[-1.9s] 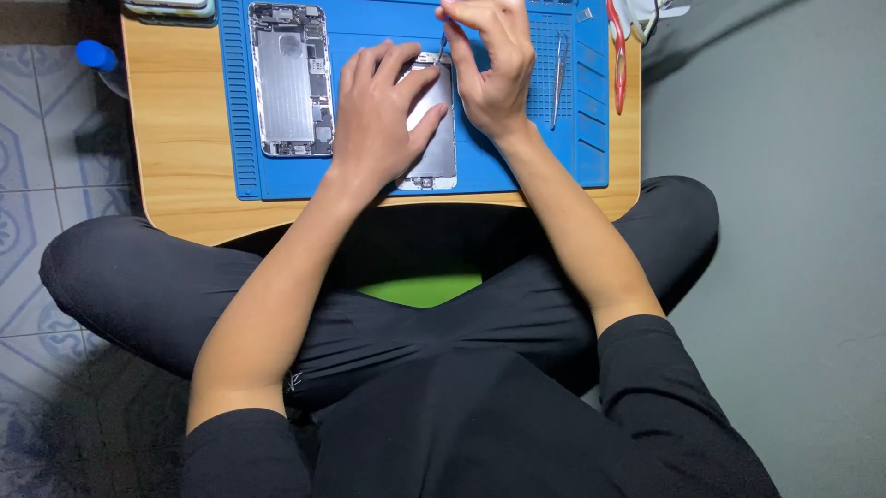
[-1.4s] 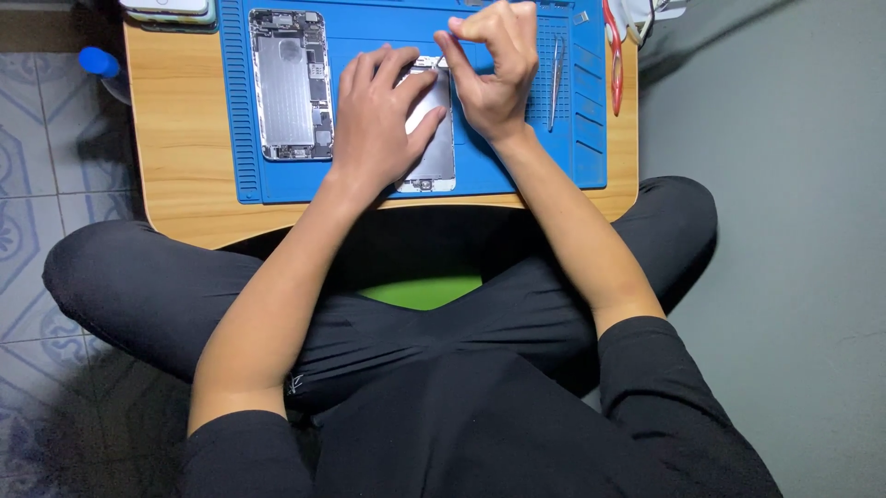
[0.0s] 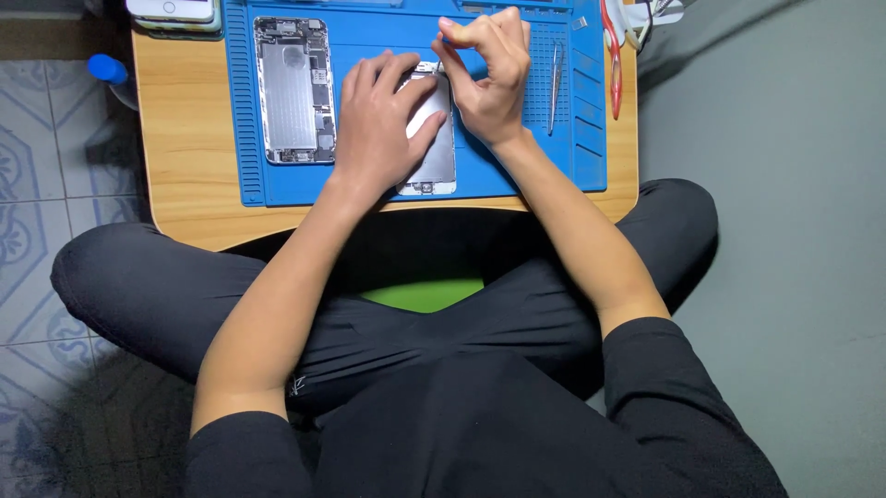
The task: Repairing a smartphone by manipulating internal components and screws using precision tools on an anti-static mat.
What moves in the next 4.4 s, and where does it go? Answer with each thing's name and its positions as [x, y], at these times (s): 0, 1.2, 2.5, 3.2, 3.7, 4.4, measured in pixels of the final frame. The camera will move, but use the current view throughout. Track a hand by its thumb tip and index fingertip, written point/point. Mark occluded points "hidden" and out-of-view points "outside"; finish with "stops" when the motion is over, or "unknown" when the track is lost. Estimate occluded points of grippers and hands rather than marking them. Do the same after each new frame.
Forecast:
white-framed phone screen assembly: [428, 129] [428, 129] [423, 95] [440, 104] stops
blue precision screwdriver: [442, 43] outside hidden hidden hidden hidden
left hand: [439, 113]/[431, 84] [440, 111]/[430, 82] [408, 69]/[401, 16] [439, 104]/[439, 92] [435, 106]/[431, 105] [432, 105]/[431, 100]
right hand: [432, 40]/[436, 34] outside [460, 115]/[451, 100] [477, 111]/[470, 103] [531, 53]/[520, 53] [555, 65]/[546, 59]

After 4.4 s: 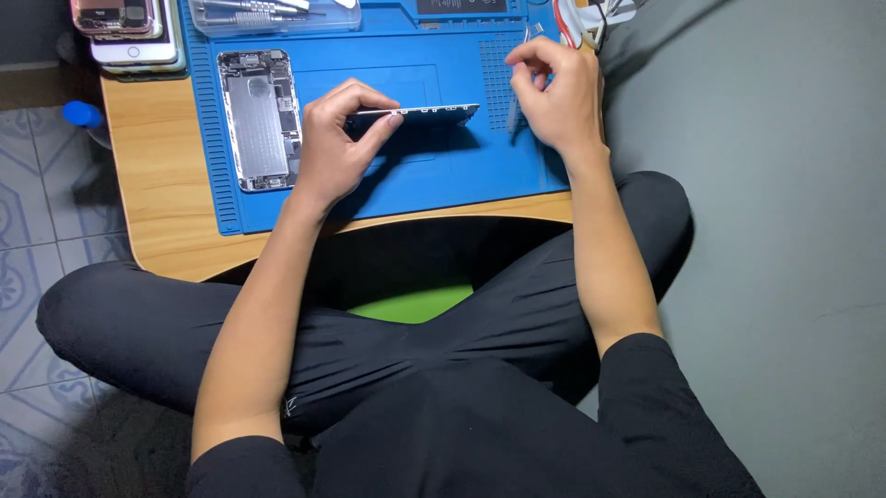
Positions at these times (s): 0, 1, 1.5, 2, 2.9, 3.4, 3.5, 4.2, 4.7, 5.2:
curved metal tweezers: [518, 100] hidden hidden hidden [516, 32] [477, 70] [475, 70] [471, 70] [468, 70] [469, 112]
right hand: [519, 68]/[510, 63] [510, 3]/outside [507, 4]/[505, 1] [510, 2]/[505, 7] [495, 34]/[496, 33] [448, 84]/[444, 78] [447, 85]/[443, 79] [445, 82]/[441, 80] [443, 83]/[439, 79] [436, 109]/[444, 101]

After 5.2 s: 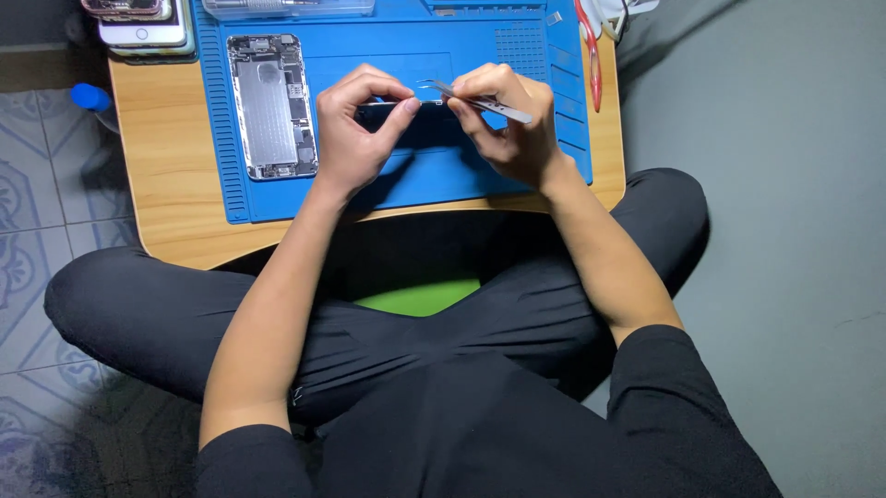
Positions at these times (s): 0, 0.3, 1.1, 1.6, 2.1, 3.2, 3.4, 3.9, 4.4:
curved metal tweezers: [482, 102] [477, 118] [477, 108] [484, 90] [478, 87] stops
right hand: [448, 100]/[457, 91] [444, 112]/[448, 111] [437, 110]/[450, 100] [444, 98]/[449, 91] stops

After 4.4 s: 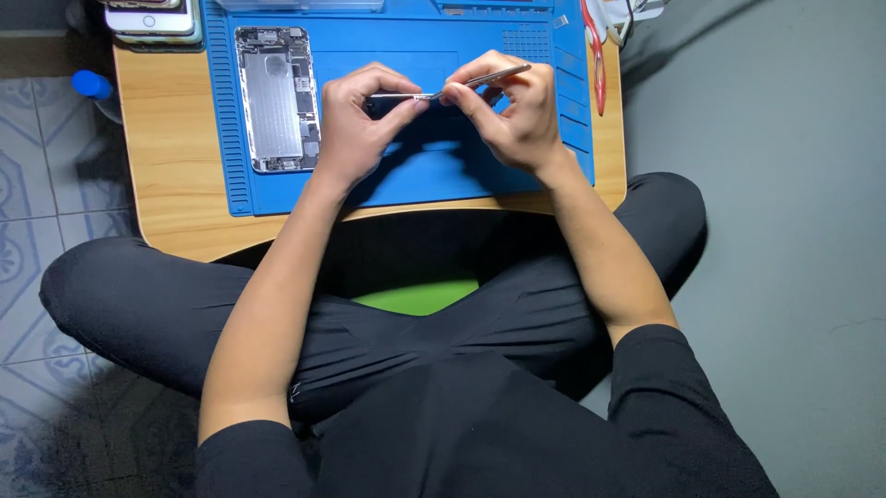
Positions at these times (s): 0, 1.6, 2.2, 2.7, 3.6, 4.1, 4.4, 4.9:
blue precision screwdriver: hidden hidden hidden hidden [497, 36] [483, 36] [437, 59] [433, 62]
curved metal tweezers: [480, 80] [539, 98] [530, 102] stops
right hand: [446, 88]/[448, 90] [537, 104]/[542, 70] outside unknown

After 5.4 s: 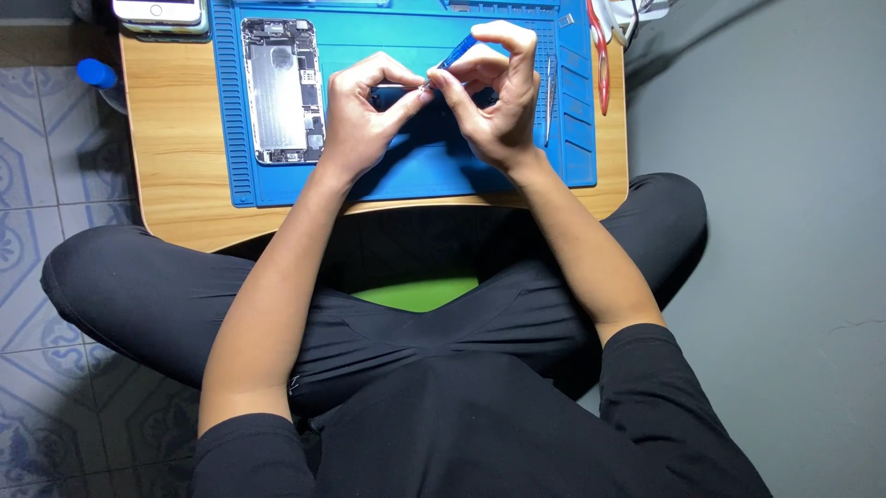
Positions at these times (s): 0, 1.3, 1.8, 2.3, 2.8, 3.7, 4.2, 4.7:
right hand: [436, 75]/[480, 33] [444, 75]/[486, 33] [447, 72]/[491, 29] [445, 73]/[492, 31] [444, 73]/[491, 27] [437, 74]/[473, 29] [428, 68]/[453, 25] [424, 54]/[435, 29]

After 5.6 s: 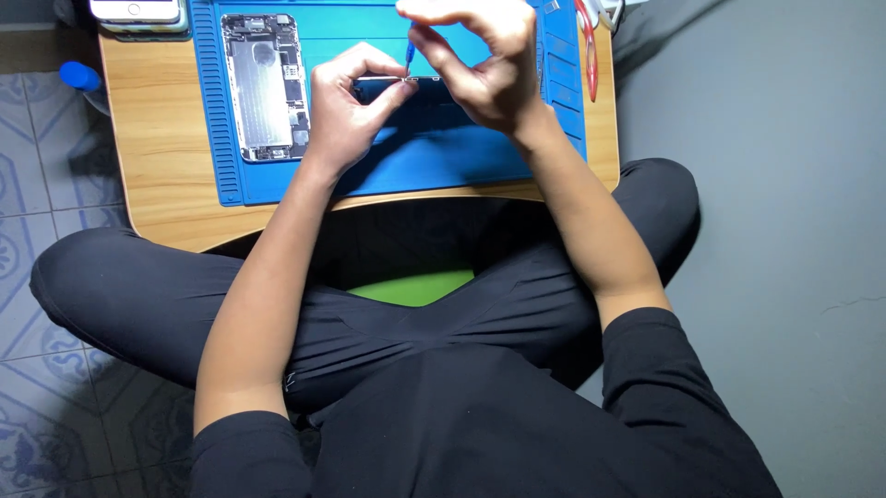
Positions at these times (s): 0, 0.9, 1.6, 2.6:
right hand: [409, 36]/[411, 18] [396, 46]/[414, 32] [386, 58]/[396, 26] [393, 61]/[408, 21]

